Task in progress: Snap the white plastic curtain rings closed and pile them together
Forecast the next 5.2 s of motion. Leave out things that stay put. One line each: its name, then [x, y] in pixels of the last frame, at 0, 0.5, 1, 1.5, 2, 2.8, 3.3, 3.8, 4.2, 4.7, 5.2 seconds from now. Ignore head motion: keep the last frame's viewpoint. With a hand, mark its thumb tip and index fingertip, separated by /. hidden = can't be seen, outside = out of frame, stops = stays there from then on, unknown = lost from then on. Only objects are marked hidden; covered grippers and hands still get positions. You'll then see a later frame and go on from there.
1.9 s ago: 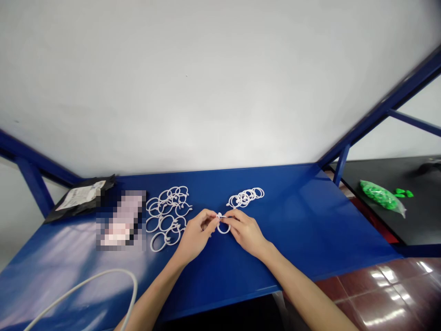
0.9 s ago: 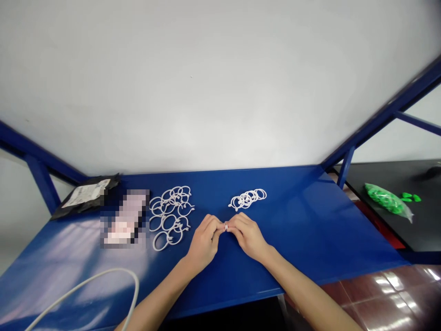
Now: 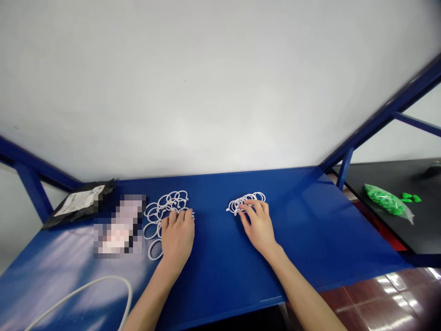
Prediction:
white plastic curtain ring: [185, 215] [224, 230] [225, 230] [225, 232] [239, 210] hidden hidden hidden hidden hidden hidden
white plastic curtain ring: hidden hidden hidden hidden hidden [186, 205] [198, 209] [216, 219] [220, 225] [221, 227] [223, 230]
left hand: [193, 217]/[193, 211] [222, 230]/[225, 229] [223, 231]/[222, 230] [223, 233]/[226, 234] [197, 211]/[195, 202] [188, 210]/[189, 210] [199, 216]/[201, 216] [213, 225]/[216, 222] [216, 228]/[218, 223] [218, 227]/[218, 226] [220, 229]/[221, 226]
right hand: [243, 210]/[239, 206] [226, 231]/[221, 224] [226, 231]/[223, 230] [228, 233]/[222, 234] [238, 214]/[235, 212] [251, 205]/[250, 203] [258, 200]/[256, 199] [239, 216]/[236, 207] [227, 231]/[222, 223] [227, 227]/[224, 224] [226, 230]/[222, 232]

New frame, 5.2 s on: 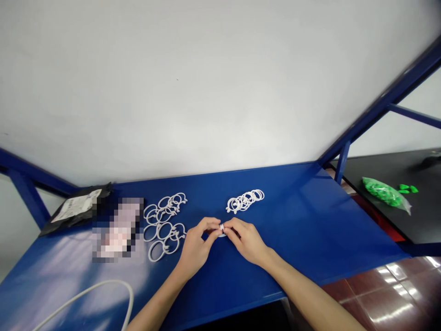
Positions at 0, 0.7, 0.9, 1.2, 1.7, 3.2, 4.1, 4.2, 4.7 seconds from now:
white plastic curtain ring: [222, 229] [223, 224] [252, 200] [254, 195] hidden hidden hidden hidden hidden
white plastic curtain ring: hidden hidden hidden [181, 204] [180, 205] [222, 227] [218, 229] [219, 229] [223, 232]
left hand: [219, 228]/[220, 225] [218, 224]/[222, 215] [193, 209]/[188, 198] [184, 211]/[184, 205] [181, 209]/[183, 207] [220, 229]/[221, 228] [216, 228]/[218, 235] [216, 228]/[220, 233] [217, 234]/[222, 230]
right hand: [225, 229]/[222, 231] [228, 225]/[224, 225] [249, 202]/[246, 200] [254, 198]/[251, 195] [252, 201]/[250, 198] [226, 227]/[222, 228] [224, 232]/[220, 234] [224, 231]/[221, 235] [225, 232]/[223, 239]

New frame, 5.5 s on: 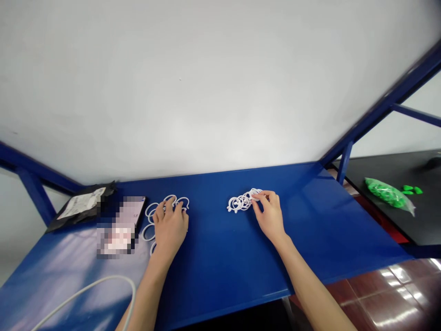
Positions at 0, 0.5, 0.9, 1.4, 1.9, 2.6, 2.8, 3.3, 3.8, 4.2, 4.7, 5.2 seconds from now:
white plastic curtain ring: [183, 204] [198, 206] [224, 228] [223, 231] [251, 199] hidden hidden hidden hidden hidden hidden hidden
white plastic curtain ring: [178, 228] [178, 228] [178, 228] [178, 228] [178, 228] [178, 228] [177, 229] [201, 221] [219, 228] [220, 230] [224, 229] [249, 200]
left hand: [183, 210]/[183, 203] [199, 213]/[202, 213] [220, 227]/[223, 227] [219, 231]/[222, 238] [200, 221]/[193, 213] [175, 224]/[182, 217] [179, 225]/[185, 223] [199, 217]/[199, 220] [216, 227]/[218, 226] [219, 230]/[219, 233] [220, 229]/[224, 229] [180, 213]/[180, 210]
right hand: [254, 199]/[252, 196] [240, 215]/[236, 209] [227, 226]/[224, 228] [226, 232]/[222, 237] [248, 204]/[246, 203] [244, 209]/[241, 206] [235, 217]/[231, 216] [220, 233]/[217, 229] [224, 227]/[220, 228] [224, 230]/[219, 232] [227, 228]/[223, 230] [247, 203]/[243, 200]

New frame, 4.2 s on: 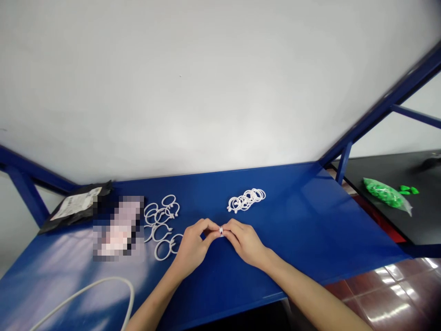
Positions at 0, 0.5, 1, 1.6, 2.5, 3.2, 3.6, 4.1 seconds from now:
white plastic curtain ring: [220, 231] [224, 230] [250, 200] hidden hidden hidden hidden hidden
white plastic curtain ring: [173, 210] [173, 210] [175, 210] [199, 209] [221, 226] [223, 226] [264, 194] [264, 195]
white plastic curtain ring: [169, 201] [169, 201] [169, 201] [169, 201] [169, 201] [169, 201] [176, 206] [183, 209]
left hand: [219, 230]/[220, 234] [220, 230]/[224, 230] [179, 213]/[179, 211] [196, 214]/[196, 217] [218, 227]/[222, 227] [219, 229]/[222, 221] [181, 212]/[180, 207] [184, 214]/[185, 206]
right hand: [225, 231]/[219, 233] [227, 229]/[223, 231] [247, 204]/[243, 200] [230, 223]/[226, 216] [225, 229]/[221, 228] [225, 228]/[222, 229] [264, 191]/[263, 193] [265, 195]/[263, 193]

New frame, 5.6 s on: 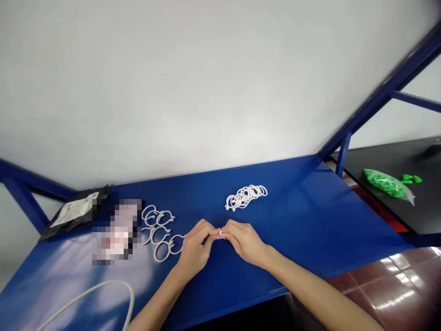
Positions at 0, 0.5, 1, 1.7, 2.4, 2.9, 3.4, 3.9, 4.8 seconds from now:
white plastic curtain ring: [220, 234] [245, 203] [261, 192] [266, 192] [272, 194] [268, 189] [244, 216] [259, 204] [257, 205]
white plastic curtain ring: [177, 245] [181, 236] [184, 229] [189, 219] [198, 218] [201, 217] [200, 218] [204, 219] [219, 228]
left hand: [215, 230]/[218, 238] [199, 217]/[192, 213] [195, 230]/[194, 217] [190, 223]/[196, 212] [195, 222]/[201, 214] [200, 220]/[204, 215] [202, 218]/[204, 215] [205, 221]/[207, 217] [217, 229]/[218, 230]
right hand: [223, 233]/[220, 239] [243, 205]/[240, 206] [258, 191]/[257, 190] [263, 189]/[262, 188] [273, 196]/[273, 190] [268, 194]/[267, 194] [247, 219]/[247, 222] [257, 201]/[258, 204] [222, 230]/[221, 228]

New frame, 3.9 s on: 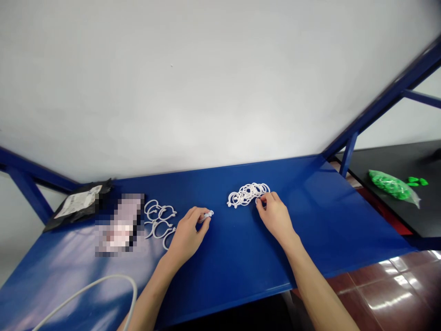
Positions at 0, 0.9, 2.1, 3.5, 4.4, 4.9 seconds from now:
white plastic curtain ring: [207, 215] [222, 224] [265, 207] [258, 206] stops
white plastic curtain ring: [170, 240] [170, 240] [171, 242] [216, 234] [267, 201] [267, 200]
white plastic curtain ring: [165, 212] [165, 212] [165, 212] [165, 212] [169, 213] [199, 214]
left hand: [207, 217]/[210, 213] [220, 225]/[220, 226] [180, 237]/[180, 232] [215, 229]/[218, 233] [175, 214]/[177, 208] [201, 220]/[205, 217]
right hand: [260, 199]/[261, 202] [224, 226]/[223, 224] [264, 212]/[261, 209] [220, 232]/[218, 234] [265, 197]/[267, 200] [254, 202]/[252, 200]

